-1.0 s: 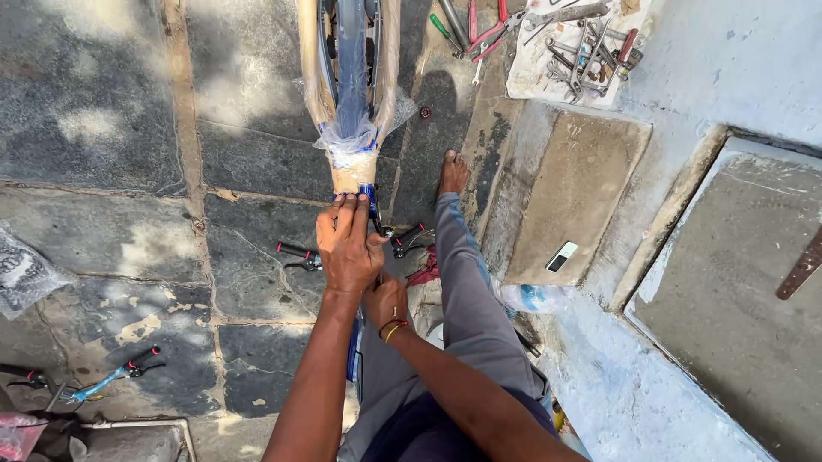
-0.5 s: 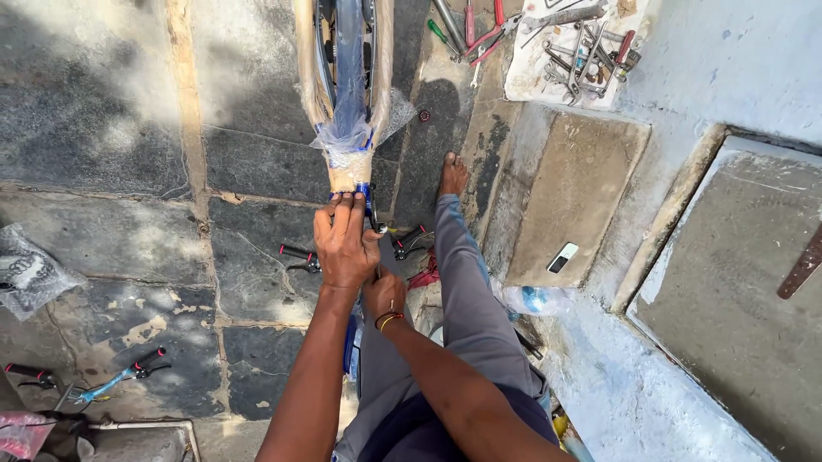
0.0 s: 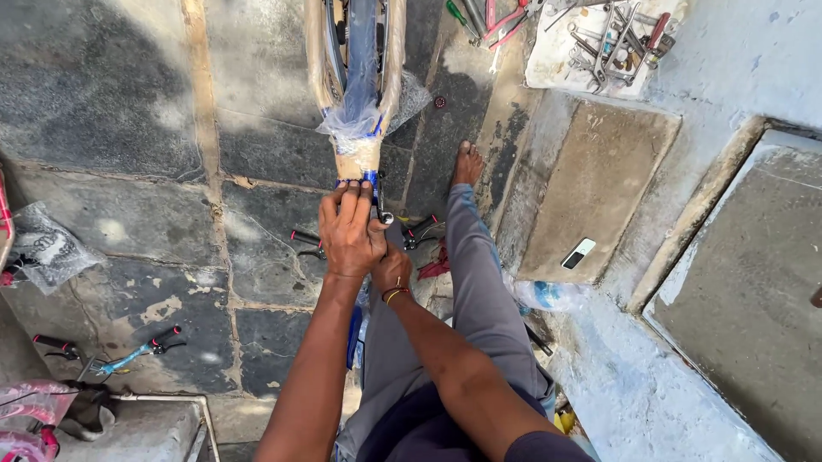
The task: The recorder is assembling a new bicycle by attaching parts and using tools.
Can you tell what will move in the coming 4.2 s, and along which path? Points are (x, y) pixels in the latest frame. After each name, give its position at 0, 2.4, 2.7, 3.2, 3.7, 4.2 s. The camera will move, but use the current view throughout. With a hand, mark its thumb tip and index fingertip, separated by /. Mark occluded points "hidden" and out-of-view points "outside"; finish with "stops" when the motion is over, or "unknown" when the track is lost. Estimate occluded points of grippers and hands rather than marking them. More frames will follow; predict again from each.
blue bicycle frame in protective wrap: (357, 182) (392, 424) stops
black bottom bracket axle: hidden outside (613, 9) outside hidden hidden
round black bearing cup: (439, 101) (435, 118) (449, 124) (588, 147) (772, 246) (738, 336)
left hand: (385, 211)/(366, 180) (446, 116)/(427, 113) (461, 113)/(450, 113) (607, 166)/(598, 166) outside outside
right hand: (374, 246)/(380, 249) outside (625, 4)/outside outside unknown

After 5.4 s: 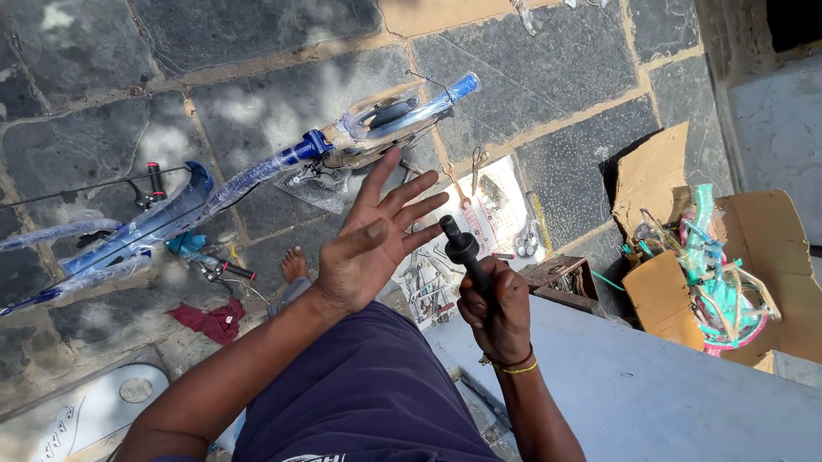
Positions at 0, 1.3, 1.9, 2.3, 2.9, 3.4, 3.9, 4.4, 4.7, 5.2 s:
black bottom bracket axle: (473, 263) (546, 273) (510, 285) (496, 290) (532, 297) (545, 301) (527, 284) (529, 269) (522, 277) (476, 303)
round black bearing cup: (461, 248) (549, 265) (509, 282) (493, 285) (528, 293) (542, 298) (526, 278) (537, 263) (535, 277) (496, 309)
left hand: (382, 229)/(397, 161) (423, 199)/(451, 280) (457, 299)/(452, 339) (477, 347)/(442, 374) (438, 202)/(456, 300) (414, 145)/(451, 254) (417, 177)/(447, 231) (533, 297)/(546, 277) (516, 299)/(521, 275) (465, 312)/(463, 300)
right hand: (505, 270)/(469, 282) (543, 296)/(575, 261) (518, 313)/(533, 277) (509, 317)/(525, 286) (531, 314)/(550, 294) (531, 304)/(551, 309) (526, 302)/(553, 287) (535, 296)/(577, 249) (583, 321)/(617, 276) (507, 319)/(515, 291)

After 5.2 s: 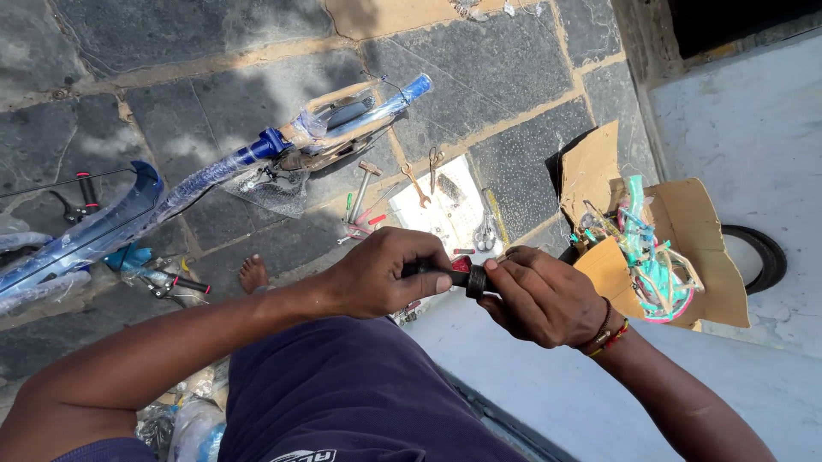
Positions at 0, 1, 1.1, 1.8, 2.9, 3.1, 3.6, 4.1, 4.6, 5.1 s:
blue bicycle frame in protective wrap: (270, 144) (270, 144) (270, 144) (297, 180) (364, 234) (365, 234) (362, 231) (348, 218) (328, 191) (304, 168)
black bottom bracket axle: (456, 277) (363, 233) (369, 211) (355, 68) (367, 193) (367, 201) (367, 210) (359, 204) (333, 177) (298, 152)
round black bearing cup: (475, 281) (373, 228) (379, 205) (359, 65) (370, 190) (370, 199) (368, 210) (358, 207) (334, 182) (299, 155)
left hand: (446, 286)/(443, 276) (351, 229)/(369, 255) (354, 208)/(371, 225) (253, 185)/(230, 212) (349, 254)/(330, 284) (351, 255)/(333, 283) (348, 251)/(330, 280) (333, 236)/(308, 269) (299, 202)/(267, 234) (263, 177)/(234, 217)
right hand: (486, 290)/(492, 261) (387, 222)/(380, 214) (390, 193)/(383, 188) (364, 56)/(363, 56) (376, 188)/(368, 184) (376, 198)/(367, 195) (375, 208)/(367, 204) (362, 208)/(354, 205) (341, 181)/(331, 181) (298, 152)/(298, 155)

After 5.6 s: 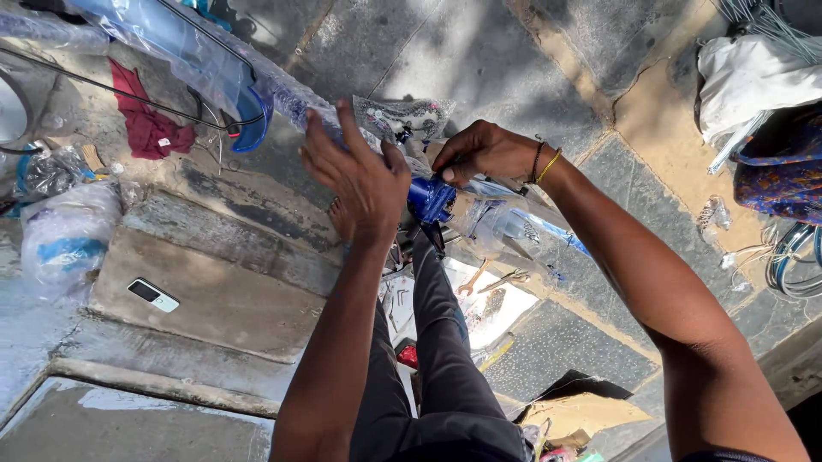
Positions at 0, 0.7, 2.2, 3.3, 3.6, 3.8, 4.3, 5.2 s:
blue bicycle frame in protective wrap: (429, 198) (435, 196) (436, 196) (440, 183) (442, 185) (437, 188) (366, 51) (366, 51)
black bottom bracket axle: (441, 176) (451, 168) (448, 173) (461, 149) (454, 154) stops
left hand: (388, 146)/(351, 117) (422, 164)/(413, 156) (419, 162)/(406, 156) (424, 147)/(412, 145) (435, 146)/(420, 146) (438, 140)/(411, 140) (388, 279)/(395, 254) (375, 281)/(364, 281)
right hand: (446, 180)/(435, 171) (451, 184)/(436, 171) (435, 164)/(453, 176) (461, 153)/(476, 160) (490, 343)/(479, 342) (393, 404)/(385, 407) (358, 296)/(352, 299) (354, 348)/(361, 341)

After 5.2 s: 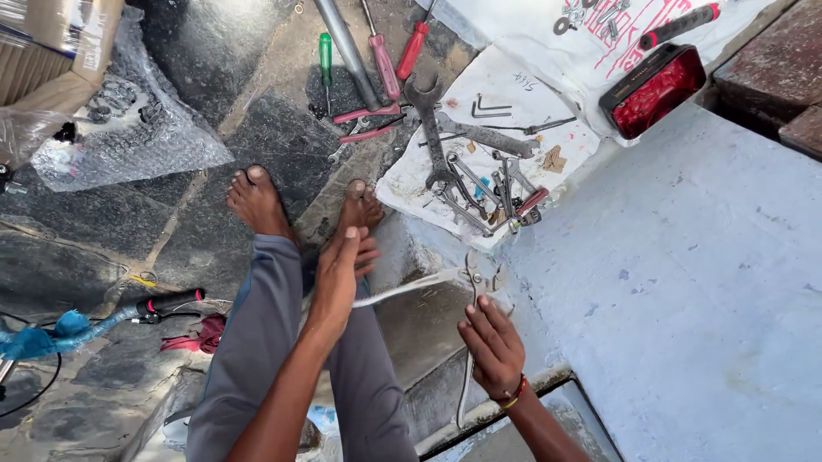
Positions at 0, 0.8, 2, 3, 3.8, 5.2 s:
blue bicycle frame in protective wrap: (45, 71) (45, 71) (45, 71) outside outside outside
long-handled metal pliers: (460, 289) (374, 226) hidden hidden hidden outside
left hand: (368, 240)/(379, 240) (362, 238)/(363, 228) outside outside outside outside
right hand: (475, 324)/(465, 313) (451, 130)/(460, 142) unknown

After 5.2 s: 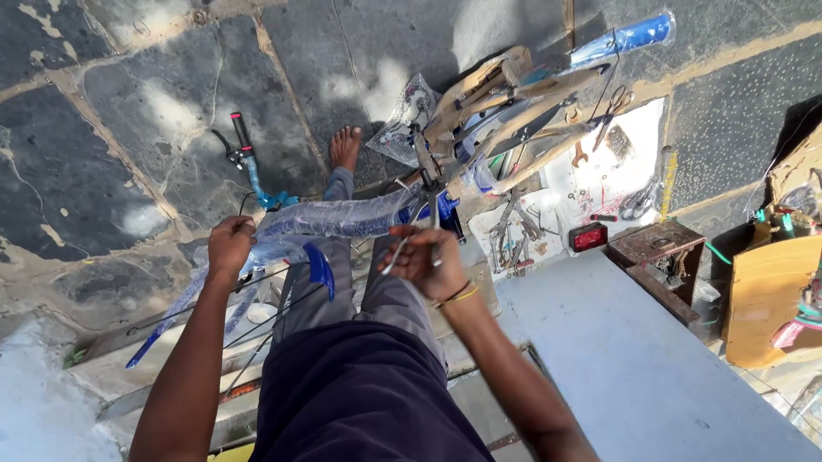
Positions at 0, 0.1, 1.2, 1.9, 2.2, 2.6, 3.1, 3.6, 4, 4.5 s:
long-handled metal pliers: (421, 225) (404, 224) (414, 218) (412, 232) (436, 220) (408, 228) (414, 224) (418, 227) (391, 230) (393, 224)
right hand: (411, 237)/(389, 232) (386, 242)/(370, 230) (419, 226)/(389, 227) (398, 242)/(380, 227) (444, 234)/(411, 233) (402, 242)/(381, 232) (410, 233)/(384, 233) (420, 227)/(392, 235) (380, 242)/(361, 231) (377, 238)/(360, 229)

